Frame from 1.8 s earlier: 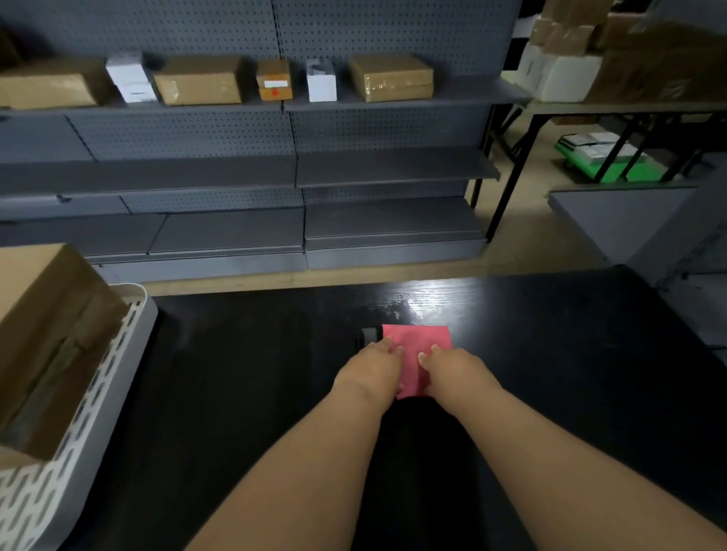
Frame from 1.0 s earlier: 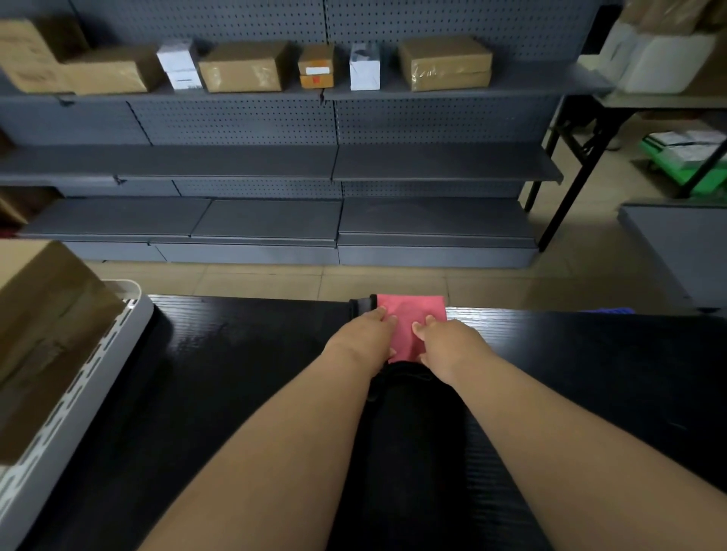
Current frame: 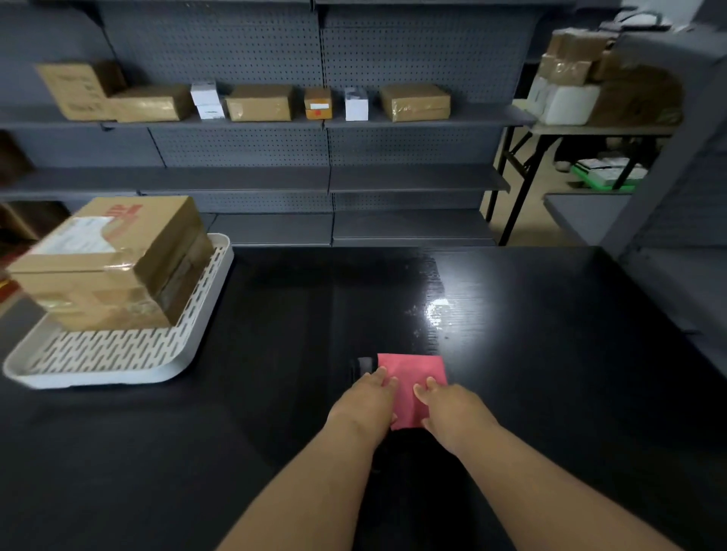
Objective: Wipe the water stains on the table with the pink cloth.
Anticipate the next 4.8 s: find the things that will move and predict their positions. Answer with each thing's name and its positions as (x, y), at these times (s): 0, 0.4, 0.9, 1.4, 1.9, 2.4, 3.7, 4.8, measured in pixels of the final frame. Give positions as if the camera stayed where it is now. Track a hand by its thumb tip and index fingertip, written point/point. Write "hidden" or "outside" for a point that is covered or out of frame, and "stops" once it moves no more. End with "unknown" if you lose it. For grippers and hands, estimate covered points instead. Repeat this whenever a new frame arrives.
pink cloth with black underlayer: (410, 389) (401, 455) (404, 463) (407, 416) (409, 331) (409, 266) (417, 398) (343, 374)
left hand: (391, 407)/(394, 366) (378, 479)/(383, 424) (380, 488)/(386, 431) (386, 435)/(392, 388) (395, 344)/(398, 313) (398, 275)/(398, 253) (397, 418)/(401, 375) (321, 392)/(331, 351)
right hand: (425, 413)/(411, 375) (419, 490)/(404, 436) (426, 502)/(407, 444) (428, 453)/(409, 402) (422, 353)/(411, 323) (420, 276)/(409, 259) (433, 426)/(418, 388) (361, 392)/(352, 366)

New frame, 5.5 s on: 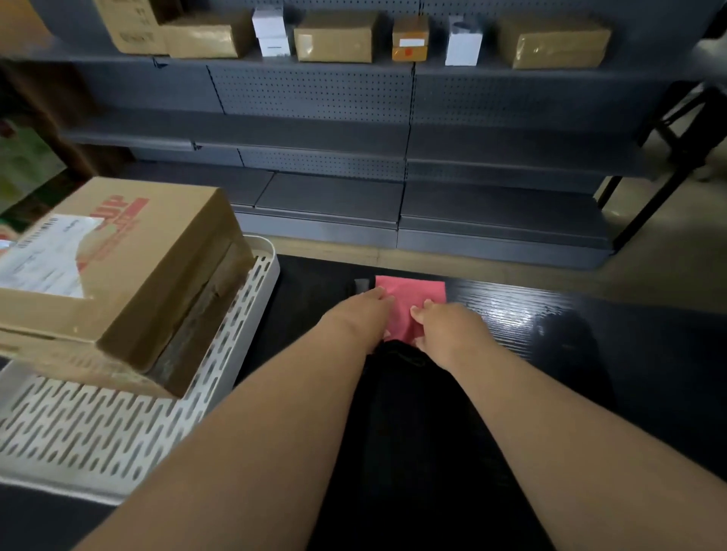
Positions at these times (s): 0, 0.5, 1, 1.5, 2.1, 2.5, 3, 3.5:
pink cloth with black underlayer: (408, 307) (401, 301) (359, 385) outside outside (631, 544) (587, 345) (578, 315)
left hand: (382, 327)/(393, 289) (376, 319)/(384, 283) (329, 415)/(343, 359) outside/(307, 546) outside outside/(596, 485) (562, 363)/(563, 321) (556, 337)/(553, 297)
right hand: (422, 333)/(409, 299) (418, 327)/(405, 291) (383, 441)/(365, 375) outside/(335, 549) outside outside/(632, 527) (614, 373)/(587, 330) (604, 342)/(581, 303)

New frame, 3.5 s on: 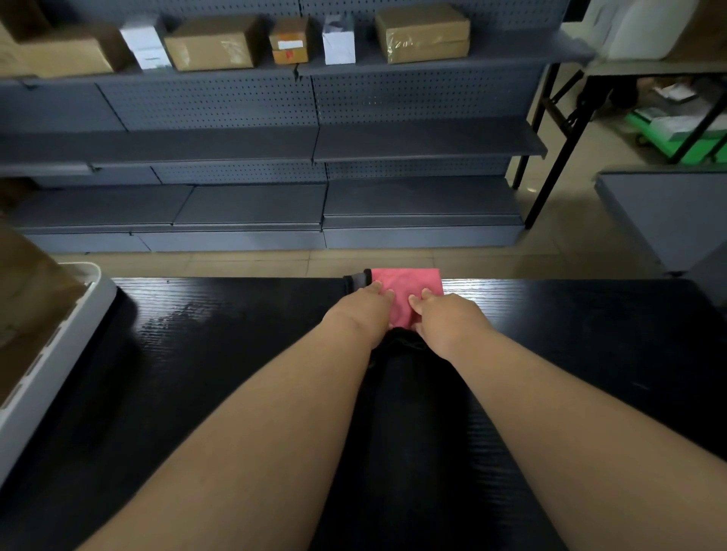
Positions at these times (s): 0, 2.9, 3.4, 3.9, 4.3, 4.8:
pink cloth with black underlayer: (404, 296) hidden (304, 341) (304, 294) (304, 294) (328, 301)

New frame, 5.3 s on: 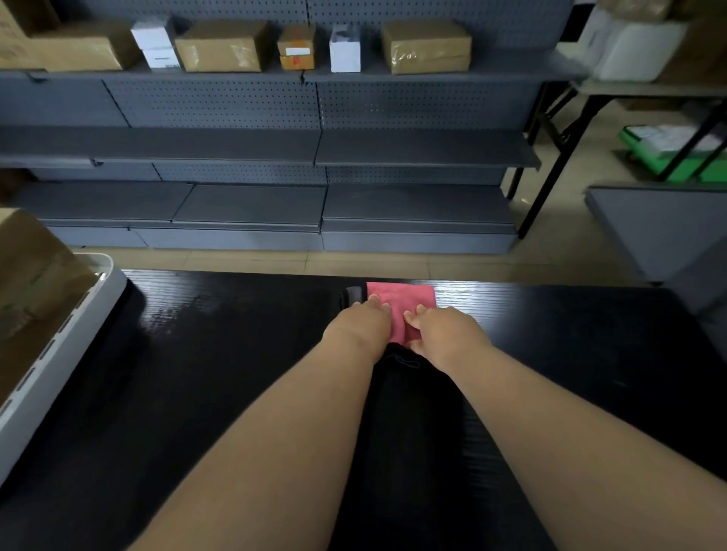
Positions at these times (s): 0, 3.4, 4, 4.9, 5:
pink cloth with black underlayer: (400, 311) (245, 323) (236, 299) outside outside
left hand: (369, 331)/(384, 295) (202, 361)/(232, 307) (209, 321)/(232, 286) outside outside
right hand: (411, 337)/(403, 304) (252, 357)/(257, 336) (239, 317)/(246, 294) outside outside

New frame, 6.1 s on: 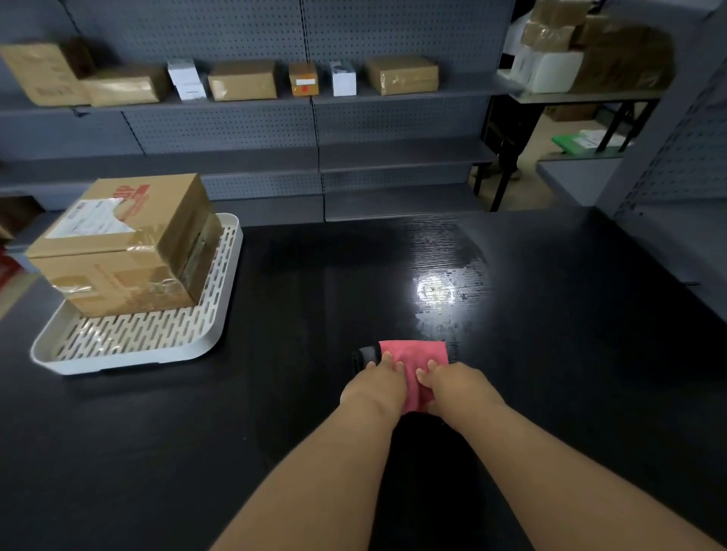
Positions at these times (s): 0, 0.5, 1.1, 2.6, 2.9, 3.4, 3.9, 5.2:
pink cloth with black underlayer: (412, 374) (409, 295) (404, 231) (498, 404) (490, 377) (456, 273) (435, 226) (399, 411)
left hand: (385, 388)/(398, 354) (389, 309)/(397, 285) (386, 242)/(394, 227) (477, 424)/(472, 382) (470, 389)/(469, 356) (440, 289)/(441, 265) (421, 240)/(421, 223) (383, 438)/(383, 388)
right hand: (429, 391)/(412, 363) (418, 305)/(409, 288) (408, 237)/(407, 226) (533, 437)/(500, 396) (512, 392)/(494, 370) (470, 276)/(463, 272) (442, 234)/(441, 225) (423, 435)/(399, 394)

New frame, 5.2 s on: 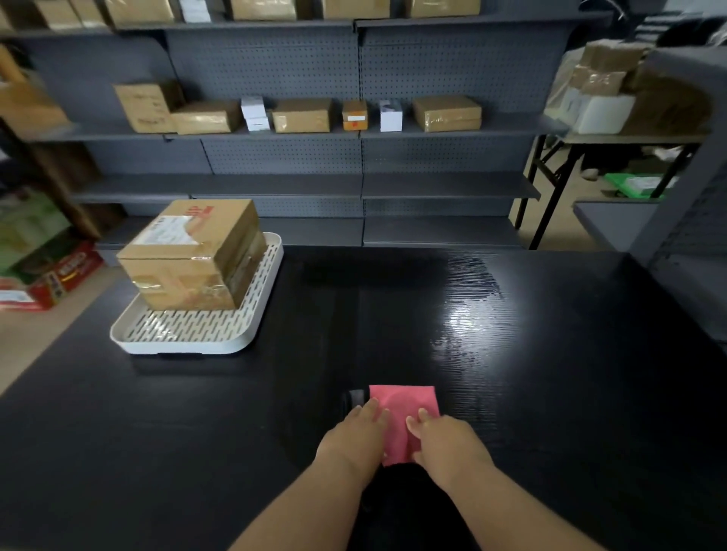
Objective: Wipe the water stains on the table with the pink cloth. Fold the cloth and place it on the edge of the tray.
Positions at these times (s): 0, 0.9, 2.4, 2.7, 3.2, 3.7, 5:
pink cloth with black underlayer: (401, 423) (208, 419) (146, 447) (159, 432) (159, 430) (161, 412) (178, 324)
left hand: (382, 443)/(389, 400) (172, 430)/(202, 402) (117, 447)/(110, 442) (140, 406)/(150, 393) (100, 481)/(128, 467) (134, 407)/(152, 397) (156, 326)/(173, 320)
right hand: (420, 448)/(403, 408) (223, 394)/(236, 375) (168, 448)/(163, 446) (180, 410)/(185, 399) (161, 505)/(176, 457) (175, 408)/(173, 401) (185, 327)/(189, 325)

